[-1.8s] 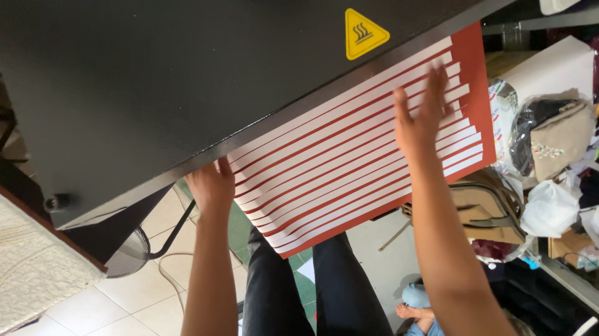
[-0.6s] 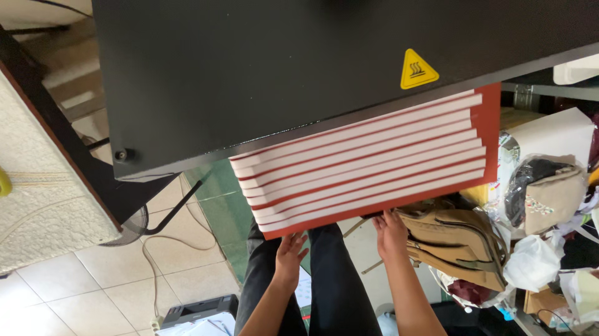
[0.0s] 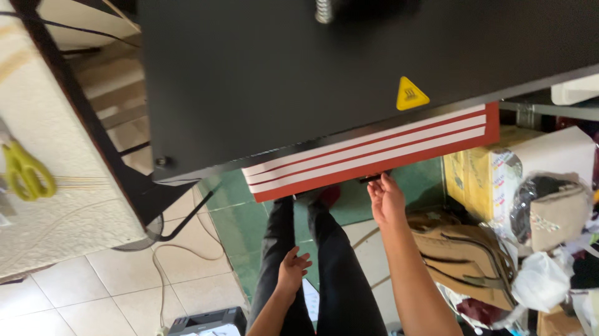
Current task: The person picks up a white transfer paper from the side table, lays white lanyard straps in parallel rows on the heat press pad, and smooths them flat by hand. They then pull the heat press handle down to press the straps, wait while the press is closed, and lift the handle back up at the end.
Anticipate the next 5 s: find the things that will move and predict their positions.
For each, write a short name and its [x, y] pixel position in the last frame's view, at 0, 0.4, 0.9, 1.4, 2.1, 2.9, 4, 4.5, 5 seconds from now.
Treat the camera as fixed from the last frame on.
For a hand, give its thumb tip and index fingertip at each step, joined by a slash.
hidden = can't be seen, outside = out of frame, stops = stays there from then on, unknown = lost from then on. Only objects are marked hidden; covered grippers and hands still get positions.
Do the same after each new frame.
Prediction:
red heat press tray with rows of white straps: [374, 149] [365, 144] [361, 128] [356, 119] [458, 138] stops
black heat press lid with handle: [337, 56] [337, 56] [337, 56] [337, 56] outside outside hidden outside [344, 31]
left hand: [303, 257]/[298, 244] [304, 256]/[300, 243] [305, 224]/[305, 209] [319, 178]/[316, 143] outside [435, 58]/[427, 60] unknown
right hand: [385, 171]/[381, 170] [377, 154]/[375, 143] [386, 149]/[387, 136] [409, 147]/[411, 127] [540, 27]/[500, 5] [348, 147]/[350, 148] [341, 165]/[331, 162] [540, 115]/[445, 114] [411, 120]/[386, 129]

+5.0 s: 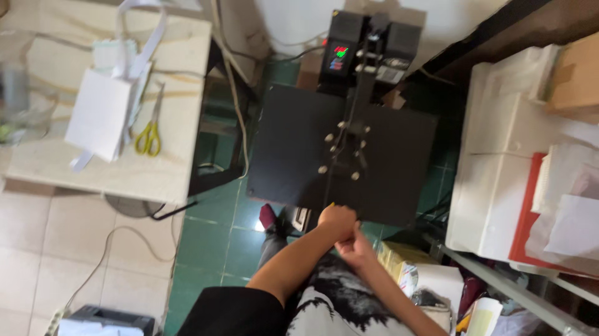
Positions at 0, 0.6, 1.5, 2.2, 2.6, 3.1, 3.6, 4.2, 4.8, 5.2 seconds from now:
white transfer paper sheet: [99, 114] [99, 114] [99, 114] [99, 114] [99, 114] [99, 114] [104, 96] [117, 189] [175, 221] [236, 229]
left hand: [355, 230]/[347, 226] [341, 229]/[333, 225] [348, 220]/[350, 201] [145, 265]/[138, 250] [188, 300]/[188, 251] [134, 181]/[121, 163] [123, 128]/[130, 114] [118, 146]/[126, 140] [178, 188]/[184, 187] [200, 163]/[211, 161]
right hand: [359, 217]/[344, 215] [343, 223]/[331, 222] [357, 207]/[344, 205] [194, 231]/[203, 208] [148, 184]/[154, 168] [221, 153]/[220, 141] [229, 182]/[236, 173] [179, 206]/[192, 196] [220, 235]/[232, 226] [252, 250]/[268, 242]

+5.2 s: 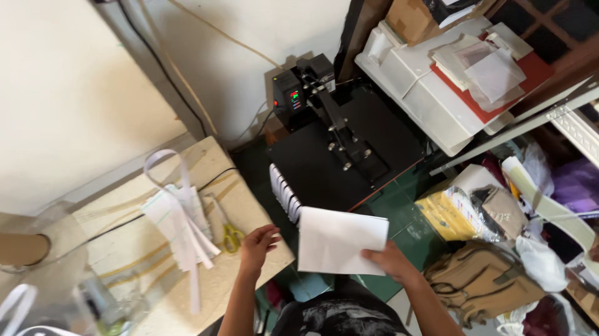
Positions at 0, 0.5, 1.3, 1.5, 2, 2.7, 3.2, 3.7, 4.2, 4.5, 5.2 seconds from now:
white transfer paper sheet: [342, 242] [358, 220] [349, 220] [359, 218] [363, 218] [282, 235] [168, 231] [178, 240] [253, 244] [282, 242] [342, 214]
left hand: [270, 234]/[274, 228] [309, 255]/[265, 242] [308, 248]/[276, 241] [303, 248]/[275, 239] [300, 250]/[272, 241] [263, 251]/[264, 247] [178, 257]/[180, 252] [210, 258]/[210, 256] [237, 272]/[244, 266] [261, 260]/[263, 254] [282, 242]/[286, 237]
right hand: [362, 252]/[363, 243] [372, 229]/[371, 229] [357, 221]/[354, 223] [366, 220]/[364, 218] [373, 221]/[372, 220] [309, 228]/[307, 228] [308, 232]/[304, 228] [283, 230]/[279, 227] [286, 234]/[284, 229] [309, 244]/[305, 239] [362, 219]/[359, 219]

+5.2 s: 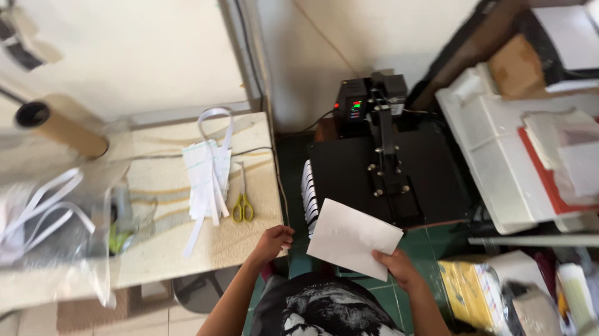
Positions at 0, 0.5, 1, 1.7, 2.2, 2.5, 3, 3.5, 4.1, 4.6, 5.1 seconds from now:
white transfer paper sheet: [354, 238] [311, 255] [278, 270] [239, 286] [241, 288] [216, 276] [232, 239] [265, 263] [263, 285] [253, 305] [264, 309]
left hand: [287, 236]/[293, 233] [274, 272]/[282, 273] [256, 296]/[258, 293] [194, 311]/[199, 303] [215, 301]/[221, 296] [195, 299]/[199, 297] [197, 271]/[199, 273] [219, 261]/[217, 250] [208, 251]/[207, 249] [207, 248]/[213, 254] [205, 251]/[207, 256]
right hand: [372, 252]/[370, 251] [333, 249]/[329, 247] [298, 256]/[294, 252] [271, 274]/[269, 266] [277, 275]/[277, 269] [251, 264]/[251, 257] [262, 232]/[262, 228] [298, 268]/[301, 264] [299, 291]/[301, 287] [295, 311]/[299, 305] [306, 316]/[311, 308]

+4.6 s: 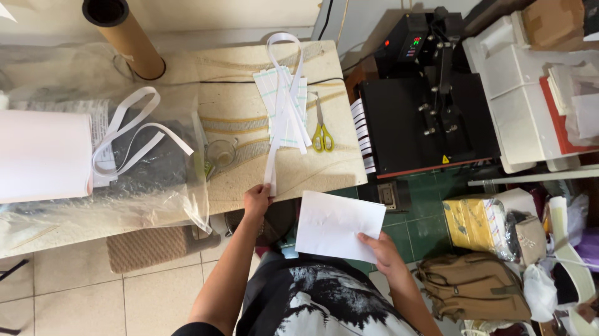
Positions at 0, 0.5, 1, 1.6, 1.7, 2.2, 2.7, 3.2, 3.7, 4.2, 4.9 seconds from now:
white transfer paper sheet: [340, 227] [349, 230] [373, 194] [357, 189] [348, 186] [275, 151] stops
looped white lanyard strap: [284, 107] [284, 105] [279, 106] [288, 94] stops
left hand: [269, 182]/[272, 188] [269, 184]/[268, 189] [251, 185]/[244, 186] [321, 199]/[318, 199] [310, 197]/[308, 199] [285, 195]/[287, 189] [325, 219]/[323, 213] [354, 221]/[353, 218] [380, 205]/[376, 203] [370, 190]/[366, 188] [398, 181]/[396, 180]
right hand: [360, 235]/[359, 231] [369, 240]/[368, 234] [381, 204]/[376, 201] [362, 189]/[356, 186] [359, 187]/[352, 183] [382, 199]/[377, 196] [393, 234]/[389, 229] [424, 243]/[418, 240] [445, 205]/[438, 202] [450, 200]/[442, 198] [471, 202]/[464, 202]

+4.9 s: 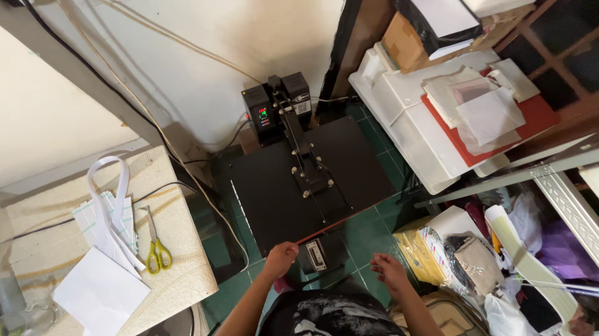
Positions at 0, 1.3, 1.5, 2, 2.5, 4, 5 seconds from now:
left hand: [294, 251]/[295, 249] [312, 245]/[308, 244] [313, 233]/[311, 232] [310, 212]/[313, 208] [297, 222]/[299, 218] [276, 236]/[280, 233] [283, 242]/[286, 238]
right hand: [375, 253]/[371, 253] [353, 192]/[350, 194] [357, 191]/[353, 194] [372, 181]/[370, 184] [354, 207]/[352, 208] [359, 237]/[356, 235] [361, 225]/[358, 224]

